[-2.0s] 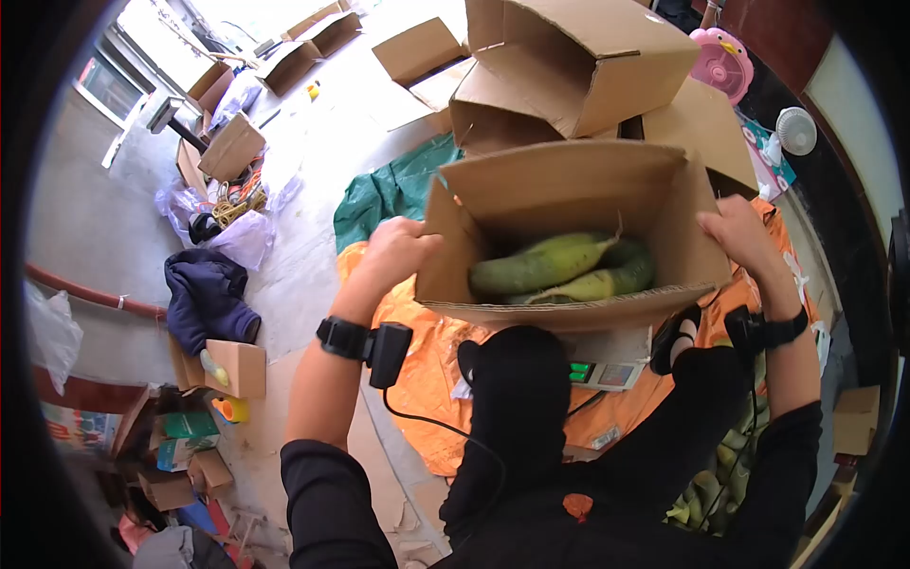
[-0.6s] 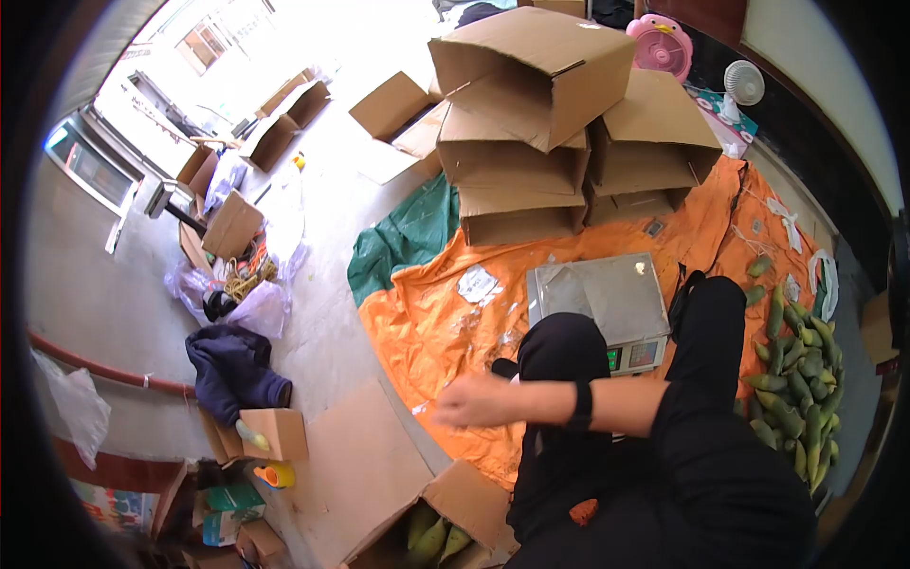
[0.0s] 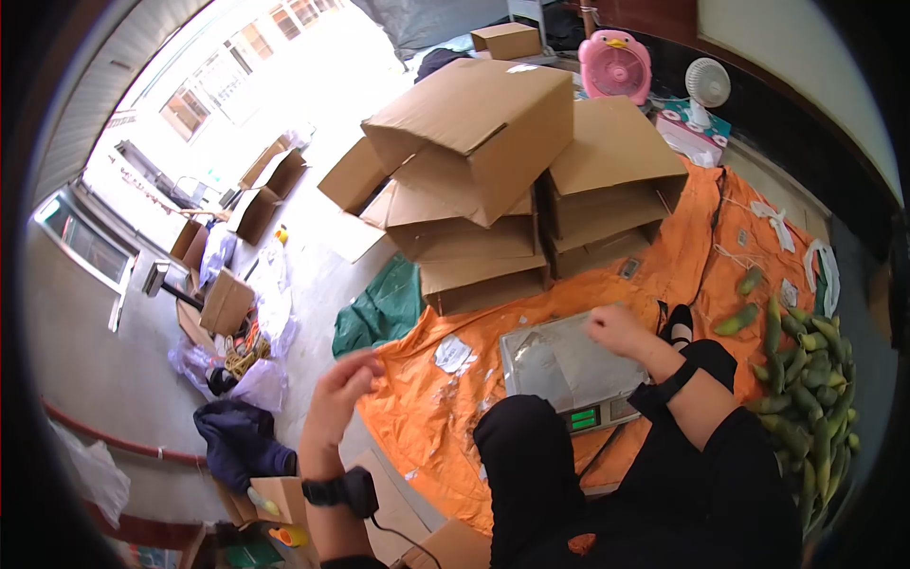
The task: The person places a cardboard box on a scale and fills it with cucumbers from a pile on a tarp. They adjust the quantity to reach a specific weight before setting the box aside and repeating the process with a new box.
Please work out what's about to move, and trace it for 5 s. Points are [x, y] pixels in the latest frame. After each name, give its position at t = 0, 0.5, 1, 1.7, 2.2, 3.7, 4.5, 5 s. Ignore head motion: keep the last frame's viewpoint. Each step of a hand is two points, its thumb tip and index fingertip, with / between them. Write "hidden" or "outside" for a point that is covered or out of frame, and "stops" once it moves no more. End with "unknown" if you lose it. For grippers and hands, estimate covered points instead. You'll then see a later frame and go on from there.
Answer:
open cardboard box: [472, 135] [482, 129] [479, 138] [586, 268] [575, 320] [633, 314] [595, 332] [582, 322]
green cucumber-like vegetable: hidden hidden hidden hidden hidden [761, 471] [792, 371] [736, 278]
left hand: [366, 370]/[375, 355] [415, 139]/[425, 154] [462, 144]/[465, 143] [561, 349]/[556, 342] [556, 401]/[552, 386] [577, 407]/[575, 347] [561, 405]/[571, 377] [669, 368]/[650, 281]
right hand: [584, 325]/[595, 334] [581, 364]/[585, 359] [583, 370]/[586, 359] [583, 420]/[574, 414] [588, 432]/[578, 420] [758, 465]/[760, 460] [782, 388]/[801, 366] [726, 331]/[738, 266]

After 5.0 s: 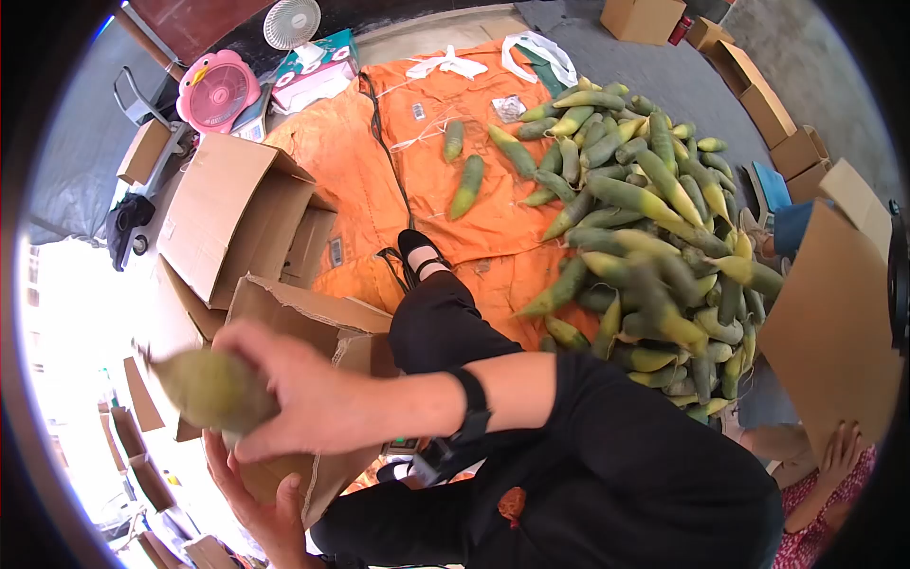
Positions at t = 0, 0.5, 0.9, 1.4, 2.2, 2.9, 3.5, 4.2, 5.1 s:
green cucumber-like vegetable: [213, 388] [264, 416] hidden hidden hidden hidden hidden hidden hidden
green cucumber-like vegetable: hidden [544, 256] [544, 256] [544, 256] [538, 287] [388, 213] [185, 431] [333, 377] hidden
left hand: [291, 472]/[207, 435] [282, 462]/[261, 429] [317, 451]/[316, 432] [295, 449]/[296, 426] [304, 491]/[295, 471] [261, 491]/[245, 457] [225, 449]/[199, 409] [324, 405]/[315, 388] [302, 498]/[291, 477]
right hand: [249, 455]/[216, 358] [289, 412]/[281, 394] [306, 416]/[304, 409] [307, 419]/[305, 413] [556, 321]/[575, 300] [445, 279]/[424, 242] [303, 452]/[293, 429] [329, 442]/[334, 436] [470, 262]/[466, 260]

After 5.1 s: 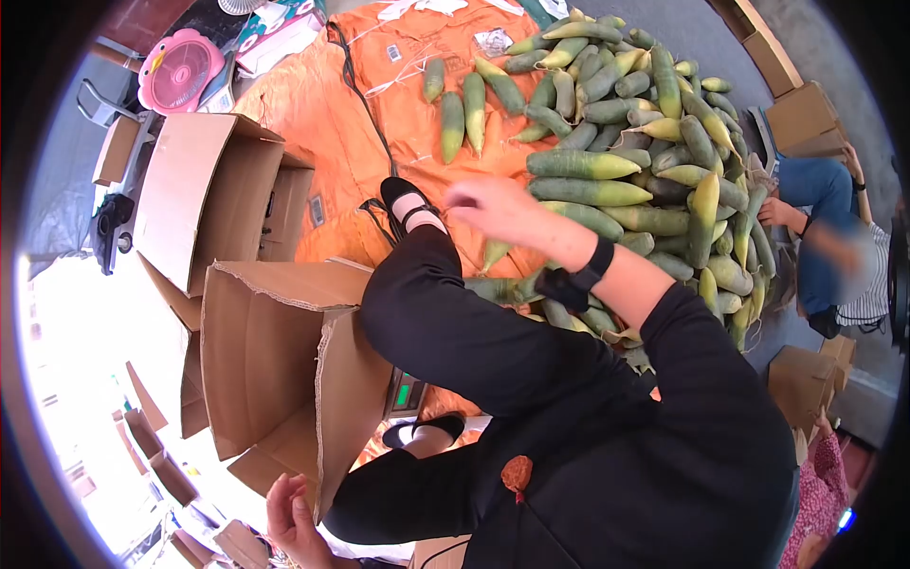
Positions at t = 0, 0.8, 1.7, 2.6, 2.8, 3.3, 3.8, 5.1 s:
green cucumber-like vegetable: [529, 287] [556, 251] [184, 453] [316, 387] hidden hidden hidden hidden
green cucumber-like vegetable: [634, 246] [634, 246] [634, 246] [634, 246] [634, 246] [634, 246] [602, 267] [256, 486]
left hand: [300, 496]/[286, 475] [310, 498]/[304, 484] [207, 511]/[214, 469] [310, 422]/[294, 384] [277, 415]/[266, 383] [297, 484]/[281, 455] [311, 494]/[294, 470] [238, 555]/[224, 520]
right hand: [456, 212]/[452, 209] [528, 276]/[515, 260] [301, 546]/[296, 545] [333, 472]/[335, 466] [332, 478]/[335, 470] [364, 278]/[360, 270] [635, 267]/[628, 245] [285, 439]/[239, 427]

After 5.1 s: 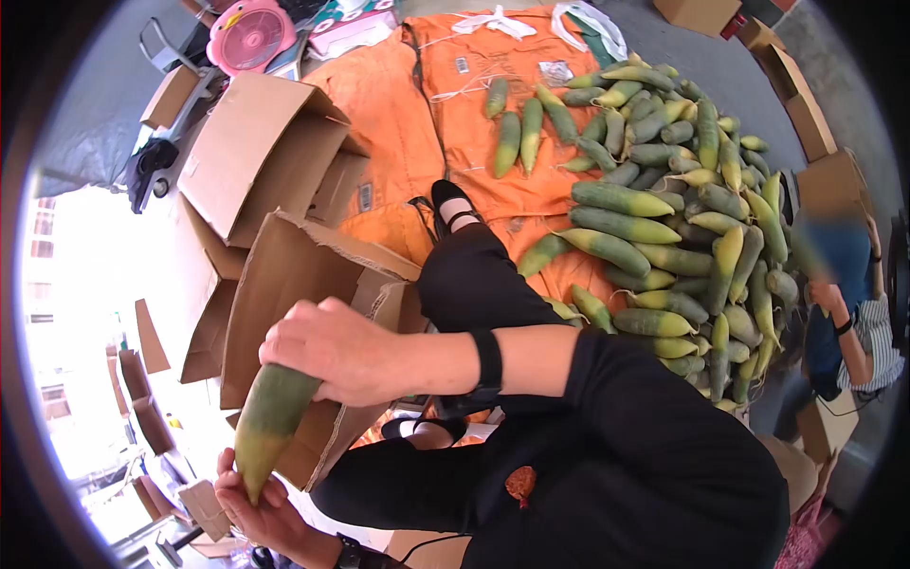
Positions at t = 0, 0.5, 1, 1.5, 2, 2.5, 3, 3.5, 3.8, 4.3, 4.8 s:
green cucumber-like vegetable: [273, 420] [305, 376] [334, 317] [351, 339] stops
green cucumber-like vegetable with long root: [604, 249] [604, 249] [604, 249] [591, 242] [582, 236] [261, 194] [270, 397] [302, 292] [315, 295] [335, 300] [335, 300]
green cucumber-like vegetable: [542, 253] [542, 253] [542, 253] [542, 253] [542, 253] [542, 253] [542, 253] [542, 253] [542, 253] [542, 253] [557, 241]
left hand: [220, 497]/[214, 459] [222, 378]/[243, 386] [305, 371]/[311, 370] [317, 423]/[317, 401] [313, 427]/[311, 405] [268, 441]/[255, 406] [215, 418]/[245, 420] [271, 320]/[279, 318] [289, 367]/[295, 358] [313, 404]/[319, 396] [312, 396]/[319, 392]
right hand: [312, 384]/[272, 358] [336, 314]/[325, 294] [567, 233]/[566, 223] [590, 234]/[588, 230] [589, 249]/[582, 219] [342, 220]/[327, 110] [300, 407]/[254, 379] [293, 353]/[285, 336] [286, 336]/[281, 322] [523, 217]/[521, 211] [524, 277]/[517, 268]

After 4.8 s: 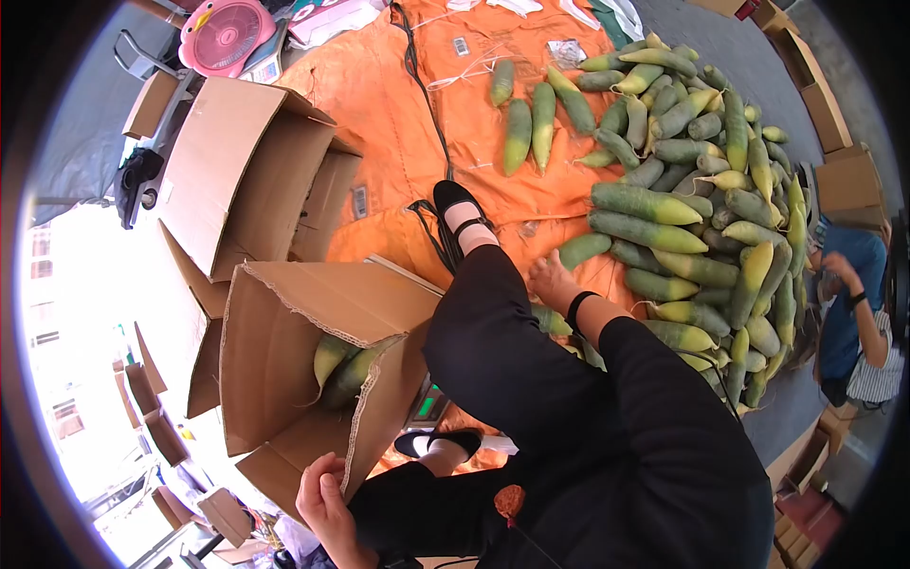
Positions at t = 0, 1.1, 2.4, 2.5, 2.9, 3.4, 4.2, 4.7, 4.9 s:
green cucumber-like vegetable: [577, 253] [586, 229] [341, 432] [342, 438] [356, 414] [356, 414] [356, 414] hidden hidden
green cucumber-like vegetable: hidden hidden [532, 253] [532, 253] [532, 253] [532, 247] [422, 188] [245, 448] [302, 440]
left hand: [325, 470]/[331, 459] [323, 479]/[327, 466] [348, 469]/[331, 431] [345, 466]/[336, 435] [342, 472]/[334, 440] [336, 460]/[332, 432] [284, 503]/[250, 460] [299, 494]/[254, 438] [321, 462]/[290, 416]
right hand: [540, 289]/[531, 279] [616, 198]/[603, 195] [297, 311]/[285, 302] [388, 232]/[372, 225] [533, 238]/[538, 244] [515, 248]/[526, 252] [448, 224]/[436, 88] [268, 457]/[213, 383] [277, 439]/[245, 404]

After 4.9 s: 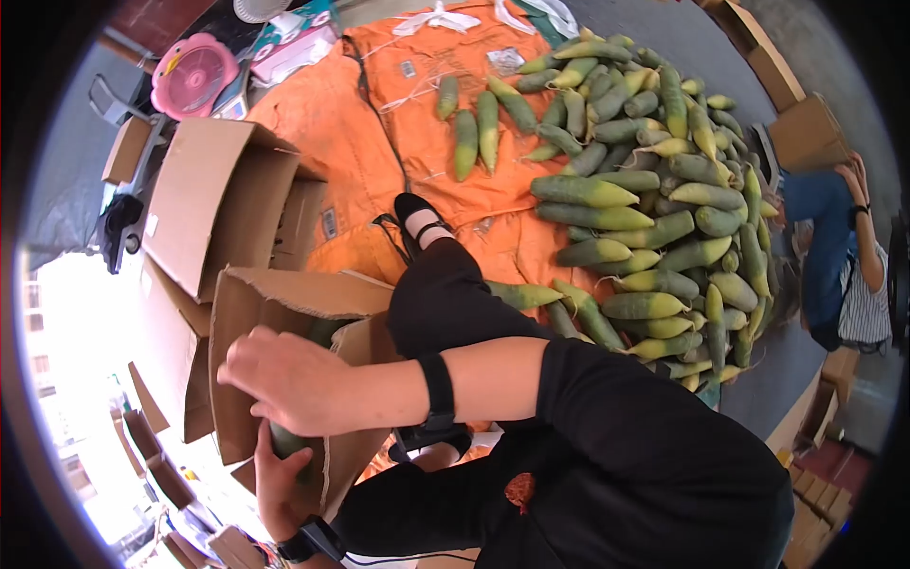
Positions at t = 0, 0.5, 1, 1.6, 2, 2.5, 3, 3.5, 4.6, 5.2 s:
green cucumber-like vegetable: [287, 434] hidden hidden [342, 388] stops
green cucumber-like vegetable: [593, 253] [593, 253] [587, 256] [582, 259] [506, 203] [214, 466] [282, 377] hidden [345, 412] [345, 412]
green cucumber-like vegetable: [523, 294] [523, 294] [523, 294] [523, 294] [523, 294] [523, 294] [523, 294] [523, 294] [524, 294] [523, 253]
left hand: [306, 452]/[275, 412] [303, 453]/[288, 423] [301, 482]/[291, 462] [301, 476]/[293, 458] [299, 482]/[288, 463] [261, 478]/[230, 445] [277, 418]/[273, 397] [294, 443]/[285, 426] [302, 469]/[297, 457] [295, 483]/[286, 469]
right hand: [256, 407]/[227, 371] [261, 408]/[251, 392] [500, 209]/[502, 195] [600, 263]/[595, 246] [533, 231]/[531, 194] [268, 470]/[219, 433] [290, 457]/[284, 450] [280, 429]/[276, 421] [524, 305]/[518, 284] [539, 251]/[530, 256]

